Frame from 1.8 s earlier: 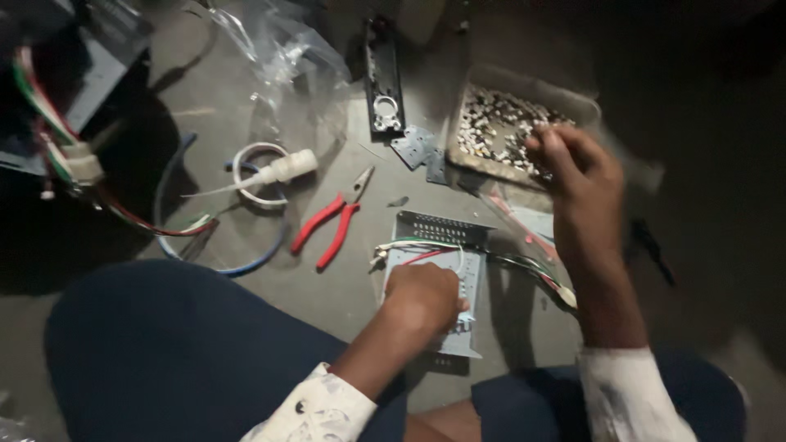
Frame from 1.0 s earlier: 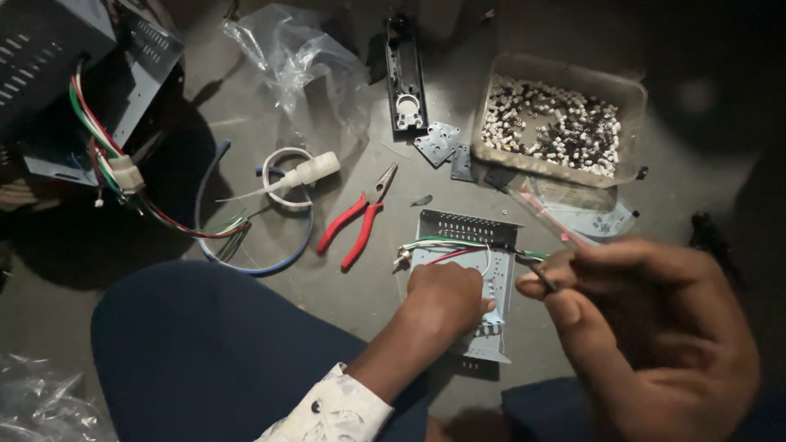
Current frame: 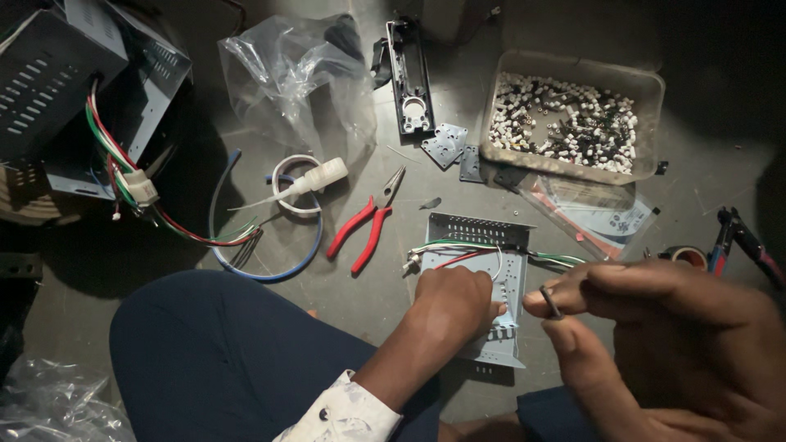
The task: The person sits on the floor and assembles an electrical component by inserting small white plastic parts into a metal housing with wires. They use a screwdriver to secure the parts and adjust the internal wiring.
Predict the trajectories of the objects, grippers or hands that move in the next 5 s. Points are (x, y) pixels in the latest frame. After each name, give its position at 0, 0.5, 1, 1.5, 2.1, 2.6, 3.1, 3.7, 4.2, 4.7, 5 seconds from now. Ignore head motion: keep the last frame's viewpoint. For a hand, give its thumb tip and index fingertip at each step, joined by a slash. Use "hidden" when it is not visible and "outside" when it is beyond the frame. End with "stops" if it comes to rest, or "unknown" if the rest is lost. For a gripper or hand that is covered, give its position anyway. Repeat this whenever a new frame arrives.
perforated metal housing with wire harness: (475, 287) (475, 287) (475, 287) (475, 287) (475, 287) (475, 287) (483, 275) (480, 274) (484, 273) (484, 272) (481, 267)
long dark screw: (551, 302) (530, 305) (663, 227) hidden hidden hidden hidden hidden hidden hidden hidden
left hand: (506, 312)/(476, 299) (497, 313)/(466, 299) (494, 306)/(477, 289) (501, 326)/(498, 298) (504, 288)/(487, 278) (472, 351)/(471, 323) (467, 350)/(493, 337) (480, 350)/(496, 343) (469, 358)/(492, 344) (490, 314)/(514, 266) (513, 305)/(518, 288)
right hand: (568, 333)/(594, 269) (548, 343)/(558, 284) (651, 271)/(682, 255) (598, 275)/(586, 263) (543, 309)/(545, 303) (533, 320)/(532, 312) (515, 329)/(499, 317) (508, 329)/(495, 328) (539, 312)/(506, 308) (521, 309)/(501, 317) (521, 307)/(505, 318)

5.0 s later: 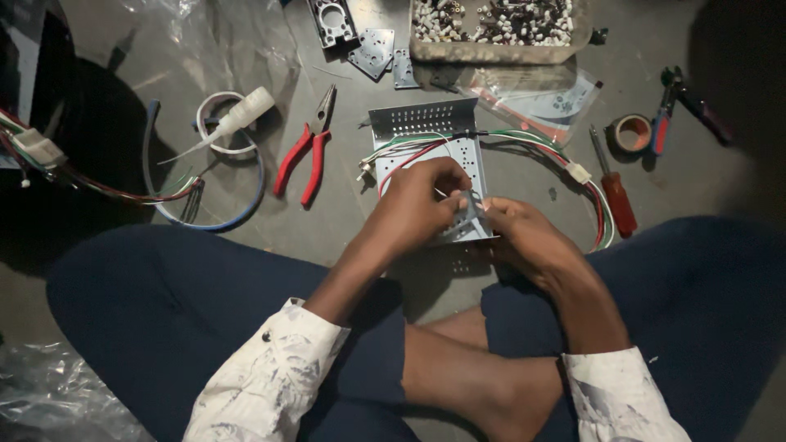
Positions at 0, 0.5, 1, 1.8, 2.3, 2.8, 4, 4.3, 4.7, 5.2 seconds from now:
small pale blue perforated plate: (467, 216) (472, 212) (470, 211) (465, 211) (472, 210) (473, 213) (450, 214) (450, 209) (454, 208) (459, 207)
small electronic component with thin red and black wires: hidden hidden hidden hidden hidden hidden hidden outside outside (318, 41)
left hand: (463, 200)/(466, 183) (473, 203)/(472, 186) (468, 201)/(468, 186) (434, 210)/(444, 201) (449, 212)/(451, 207) (460, 216)/(447, 209) outside outside outside (300, 52)/(325, 13)
right hand: (476, 204)/(464, 219) (494, 191)/(471, 216) (489, 191)/(462, 212) (484, 193)/(460, 207) (489, 196)/(469, 213) (485, 195)/(470, 212) (473, 204)/(469, 220) (474, 195)/(464, 212) (476, 193)/(468, 213) (484, 194)/(473, 211)

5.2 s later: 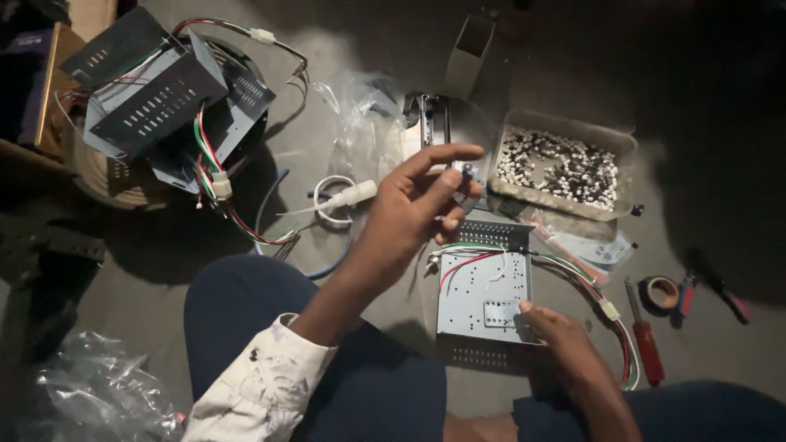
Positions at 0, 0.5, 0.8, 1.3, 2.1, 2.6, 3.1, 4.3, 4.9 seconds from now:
small electronic component with thin red and black wires: (465, 176) (473, 185) (465, 184) (466, 193) (466, 196) (469, 196) (472, 207) (501, 323) (496, 322)
left hand: (454, 180)/(474, 160) (470, 196)/(482, 172) (460, 192)/(468, 176) (464, 198)/(471, 188) (462, 200)/(470, 189) (461, 199)/(470, 188) (468, 211)/(477, 199) (496, 321)/(501, 312) (489, 323)/(495, 313)

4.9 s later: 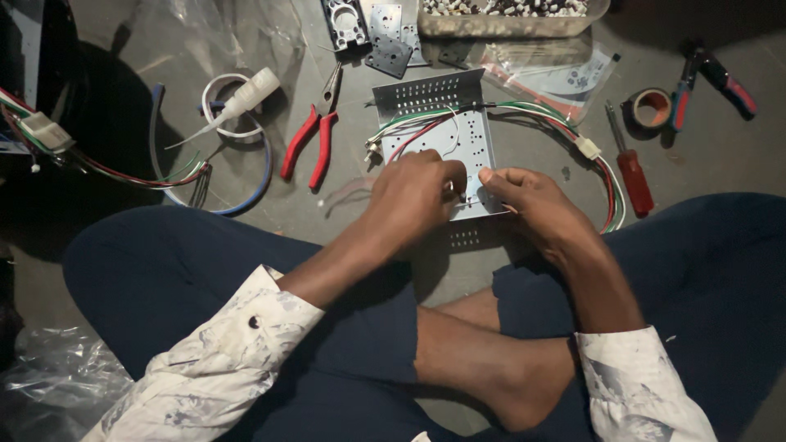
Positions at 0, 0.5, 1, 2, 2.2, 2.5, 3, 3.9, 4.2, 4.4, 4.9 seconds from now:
left hand: (452, 200)/(456, 187) (445, 199)/(453, 187) (444, 182)/(452, 164) (438, 194)/(449, 185) (442, 196)/(453, 188) (453, 196)/(457, 187) (434, 187)/(461, 177) (452, 195)/(469, 193) stops
right hand: (484, 174)/(475, 190) (484, 173)/(473, 187) (484, 174)/(474, 189) (486, 173)/(475, 187) (487, 172)/(474, 186) (488, 172)/(476, 183) (518, 149)/(526, 147) outside outside outside unknown

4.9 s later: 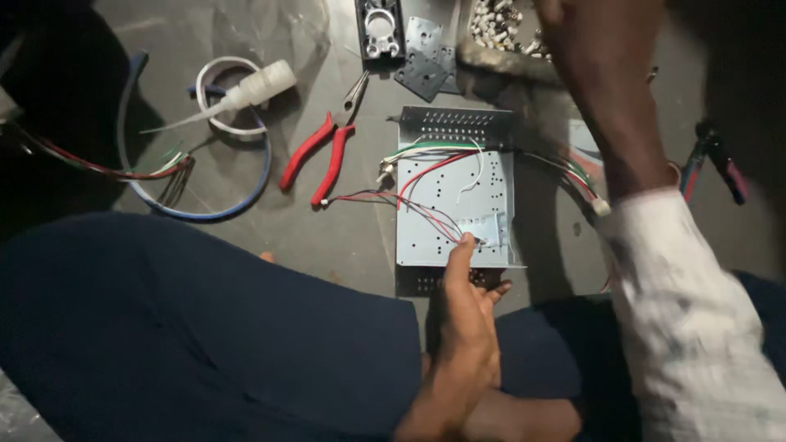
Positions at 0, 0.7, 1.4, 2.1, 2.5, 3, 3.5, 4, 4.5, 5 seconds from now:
left hand: (466, 243)/(484, 239) (464, 240)/(488, 234) (465, 242)/(488, 233) (463, 242)/(484, 237) (464, 241)/(484, 239) (461, 235)/(484, 244) (466, 236)/(477, 240) (465, 238)/(468, 230) (461, 233)/(475, 236) (458, 235)/(481, 238)

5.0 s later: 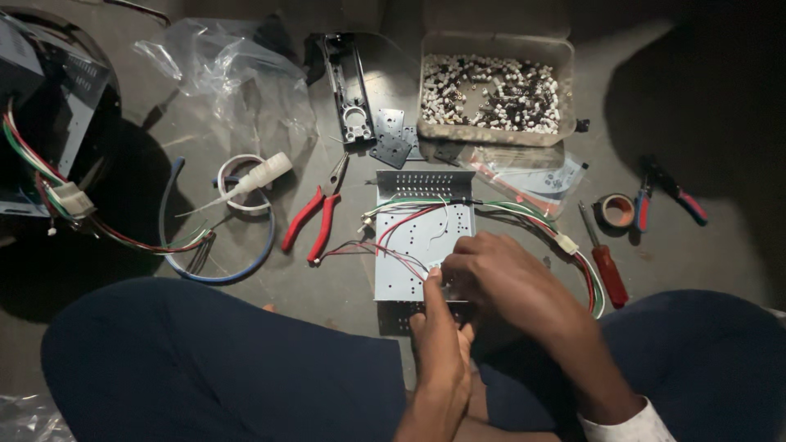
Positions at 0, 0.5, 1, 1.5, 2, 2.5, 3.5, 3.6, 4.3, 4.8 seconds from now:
right hand: (468, 290)/(445, 269) (472, 288)/(449, 266) (500, 97)/(496, 79) (486, 113)/(479, 100) (487, 106)/(484, 104) (453, 105)/(461, 94) (475, 123)/(448, 108) (480, 121)/(452, 106) (461, 106)/(453, 91) (451, 112)/(449, 97)

